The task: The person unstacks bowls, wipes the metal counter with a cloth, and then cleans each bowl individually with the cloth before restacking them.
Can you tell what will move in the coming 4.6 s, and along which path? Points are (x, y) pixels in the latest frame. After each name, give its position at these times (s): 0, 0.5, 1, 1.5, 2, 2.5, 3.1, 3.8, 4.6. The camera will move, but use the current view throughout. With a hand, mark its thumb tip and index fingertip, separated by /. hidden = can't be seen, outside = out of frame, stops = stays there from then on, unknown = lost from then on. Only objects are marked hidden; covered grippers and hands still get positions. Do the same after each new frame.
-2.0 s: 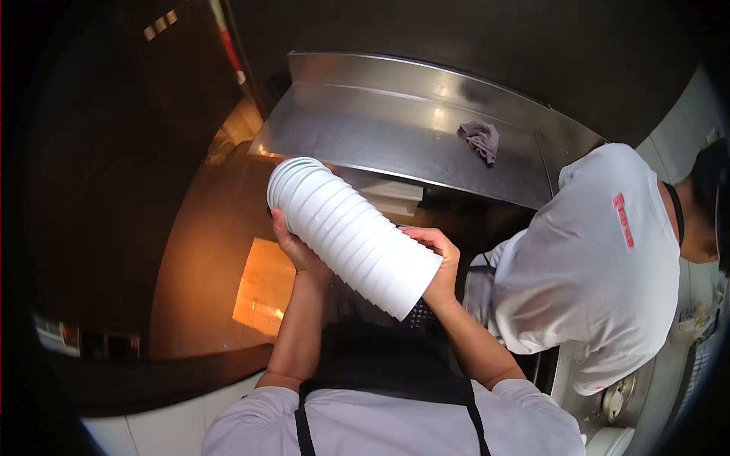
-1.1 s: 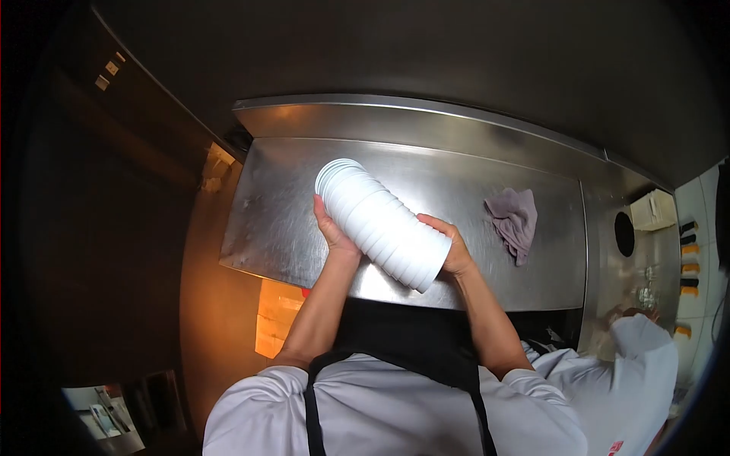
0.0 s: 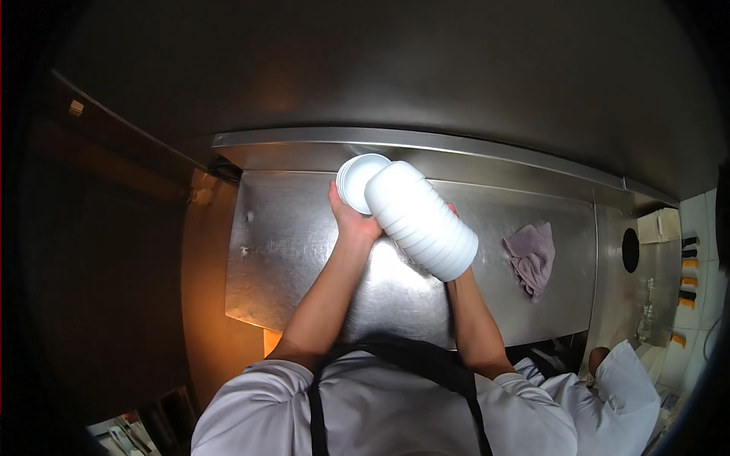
tall stack of white bowls: (421, 221) (409, 221) (402, 227) (378, 232) (400, 249) (451, 245) (452, 191) (443, 199) (443, 199)
left hand: (331, 185)/(366, 167) (323, 174)/(376, 165) (331, 185)/(365, 181) (326, 191)/(345, 188) (349, 206)/(362, 204) (408, 208)/(434, 211) (414, 204)/(439, 219) (322, 172)/(338, 159) (366, 217)/(327, 168)
right hand: (444, 211)/(420, 207) (435, 202)/(408, 203) (421, 203)/(387, 206) (403, 206)/(379, 206) (417, 231)/(405, 227) (473, 238)/(466, 225) (469, 177)/(474, 166) (370, 175)/(374, 164) (373, 174)/(388, 180)

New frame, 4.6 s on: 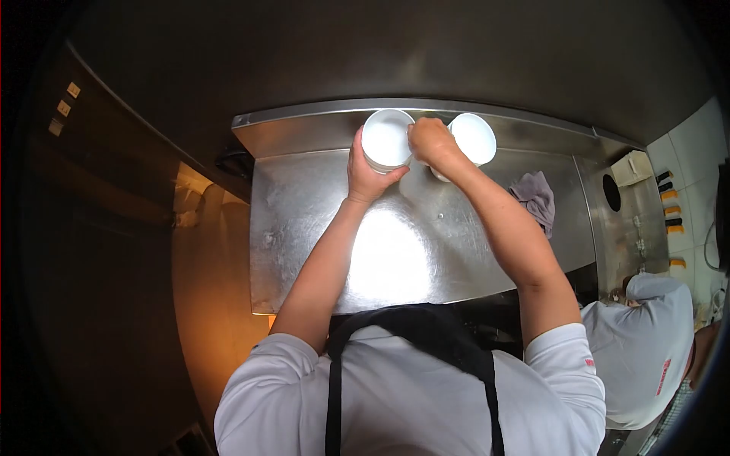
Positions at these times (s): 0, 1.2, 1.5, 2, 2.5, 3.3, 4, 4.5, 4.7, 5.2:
grey-purple cloth: (536, 201) (536, 201) (536, 201) (536, 201) (536, 201) (531, 192) (452, 250) (353, 247) (360, 244) (382, 225)
left hand: (406, 168)/(363, 129) (407, 167)/(356, 130) (410, 168)/(360, 131) (392, 152)/(366, 123) (410, 170)/(361, 123) (388, 189)/(343, 169) (460, 226)/(475, 216) (364, 243)/(362, 224) (373, 241)/(371, 221) (397, 226)/(391, 205)
right hand: (408, 129)/(417, 137) (398, 140)/(420, 150) (382, 129)/(398, 115) (389, 122)/(390, 116) (388, 117)/(395, 106) (539, 205)/(552, 192) (562, 218)/(540, 218) (497, 222)/(501, 220) (495, 226)/(499, 227) (484, 354)/(491, 345)

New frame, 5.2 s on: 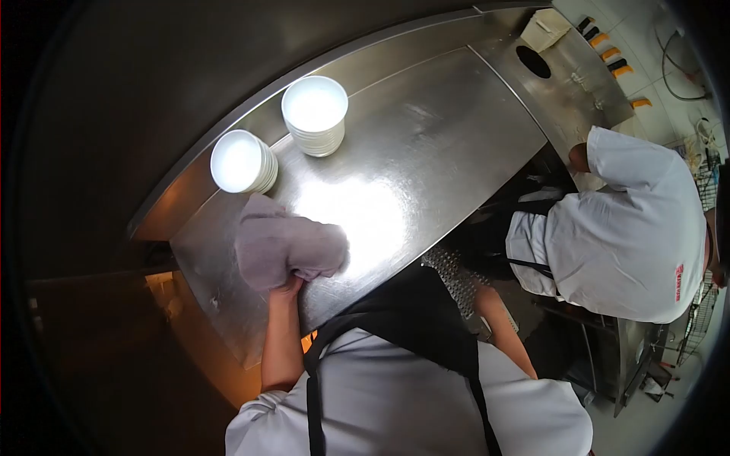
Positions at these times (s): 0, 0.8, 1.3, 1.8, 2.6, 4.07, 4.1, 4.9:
grey-purple cloth: (285, 244) (358, 208) (364, 234) (353, 208) (345, 238) (387, 220) (386, 219) (371, 230)
white bowl: (237, 161) (237, 161) (237, 161) (237, 161) (237, 161) (234, 163) (233, 164) (310, 195)
left hand: (289, 245)/(280, 221) (350, 202)/(345, 200) (293, 186)/(314, 165) (236, 238)/(237, 230) (369, 200)/(395, 176) (263, 174)/(258, 179) (262, 175)/(258, 180) (361, 213)/(361, 224)
right hand: (477, 293)/(479, 280) (416, 208)/(415, 192) (389, 181)/(389, 167) (460, 169)/(458, 150) (375, 226)/(368, 213) (382, 184)/(383, 169) (380, 188)/(383, 171) (358, 223)/(357, 194)

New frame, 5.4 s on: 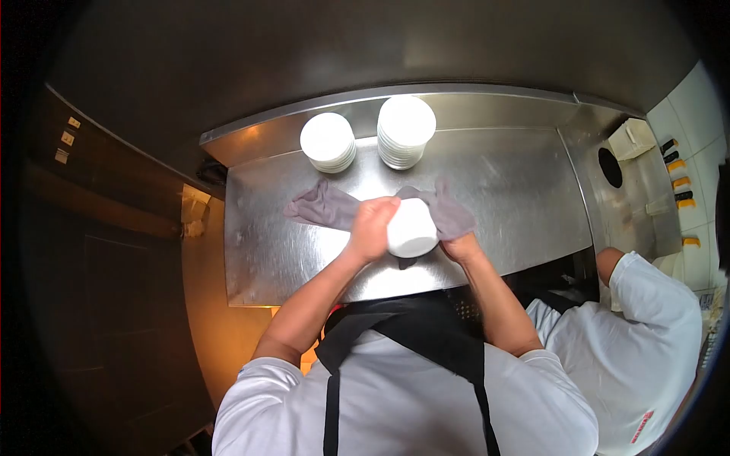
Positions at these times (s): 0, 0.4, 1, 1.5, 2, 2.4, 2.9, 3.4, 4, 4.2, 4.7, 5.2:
grey-purple cloth: (439, 212) (401, 231) (391, 232) (367, 214) (351, 215) (359, 219) (405, 218) (395, 229) (404, 214) (410, 205) (389, 247) (455, 202)
white bowl: (411, 228) (402, 195) (384, 216) (371, 226) (375, 215) (375, 223) (437, 169) (428, 202) (409, 200) (410, 200) (342, 190) (278, 171)
left hand: (397, 199)/(404, 212) (391, 176)/(398, 168) (367, 196)/(392, 197) (358, 199)/(387, 201) (366, 193)/(389, 197) (356, 194)/(383, 193) (389, 239)/(392, 222) (370, 205)/(378, 181) (400, 212)/(412, 201) (408, 224)/(416, 220) (357, 219)/(354, 213) (296, 186)/(292, 191)
right hand: (420, 217)/(417, 198) (389, 238)/(392, 215) (372, 252)/(369, 230) (381, 261)/(372, 222) (372, 251)/(379, 226) (368, 262)/(367, 235) (462, 171)/(447, 165) (461, 187)/(448, 184) (405, 228)/(408, 210) (412, 200)/(408, 191) (417, 199)/(398, 206) (591, 165)/(569, 153)

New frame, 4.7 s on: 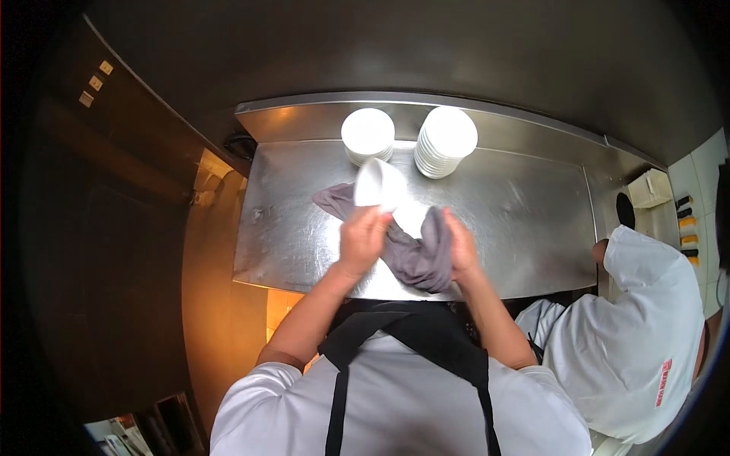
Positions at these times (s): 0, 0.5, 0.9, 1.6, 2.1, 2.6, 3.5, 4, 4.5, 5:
grey-purple cloth: (413, 251) (487, 217) (433, 219) (430, 224) (431, 224) (439, 223) (454, 250) (463, 230) (440, 214) (444, 222)
white bowl: (380, 186) (311, 156) stops
white bowl: (367, 130) (367, 130) (367, 130) (367, 130) (368, 129) (381, 150) (431, 210) (421, 208) (413, 231) (408, 237)
left hand: (389, 217)/(387, 210) (327, 174)/(322, 178) (351, 163)/(345, 135) (358, 155)/(366, 155) (360, 157)/(363, 153) (373, 158)/(374, 160) (406, 191)/(418, 191) (401, 184)/(434, 191) (411, 198)/(439, 205) (405, 202)/(427, 218)
right hand: (450, 208)/(428, 212) (616, 204)/(599, 189) (493, 212)/(468, 216) (474, 216)/(451, 218) (475, 212)/(457, 211) (488, 212)/(468, 209) (467, 199)/(448, 200) (421, 241)/(425, 224) (418, 267)/(415, 228) (406, 271)/(404, 243)

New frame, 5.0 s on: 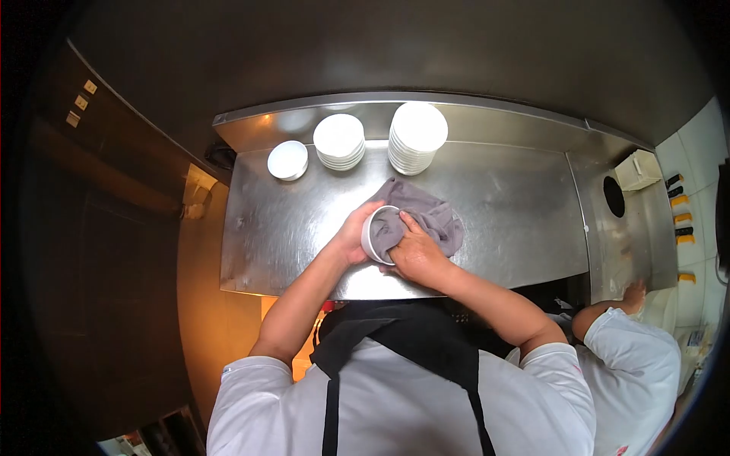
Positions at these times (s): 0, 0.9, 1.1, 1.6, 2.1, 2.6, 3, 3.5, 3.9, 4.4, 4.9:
grey-purple cloth: (420, 217) (428, 235) (424, 228) (426, 240) (442, 206) (430, 205) (399, 235) (412, 240) (401, 241) (413, 250) (410, 236)
white bowl: (384, 235) (493, 185) (462, 199) (472, 188) (444, 208) (434, 206) (423, 208) (396, 220) (382, 221) (390, 224) (279, 154)
left hand: (378, 200)/(401, 215) (391, 208)/(398, 213) (403, 191)/(423, 174) (408, 257)/(403, 235) (446, 223)/(438, 196) (428, 199)/(426, 181) (382, 183)/(412, 194) (371, 193)/(378, 190) (369, 206)/(378, 194) (376, 221)/(384, 204) (264, 160)/(260, 158)
right hand: (384, 269)/(380, 241) (510, 179)/(494, 176) (483, 190)/(458, 189) (518, 183)/(477, 179) (457, 205)/(437, 203) (436, 210)/(425, 228) (442, 211)/(418, 222) (395, 259)/(416, 236) (410, 214)/(407, 212) (436, 200)/(418, 207) (458, 191)/(436, 191)

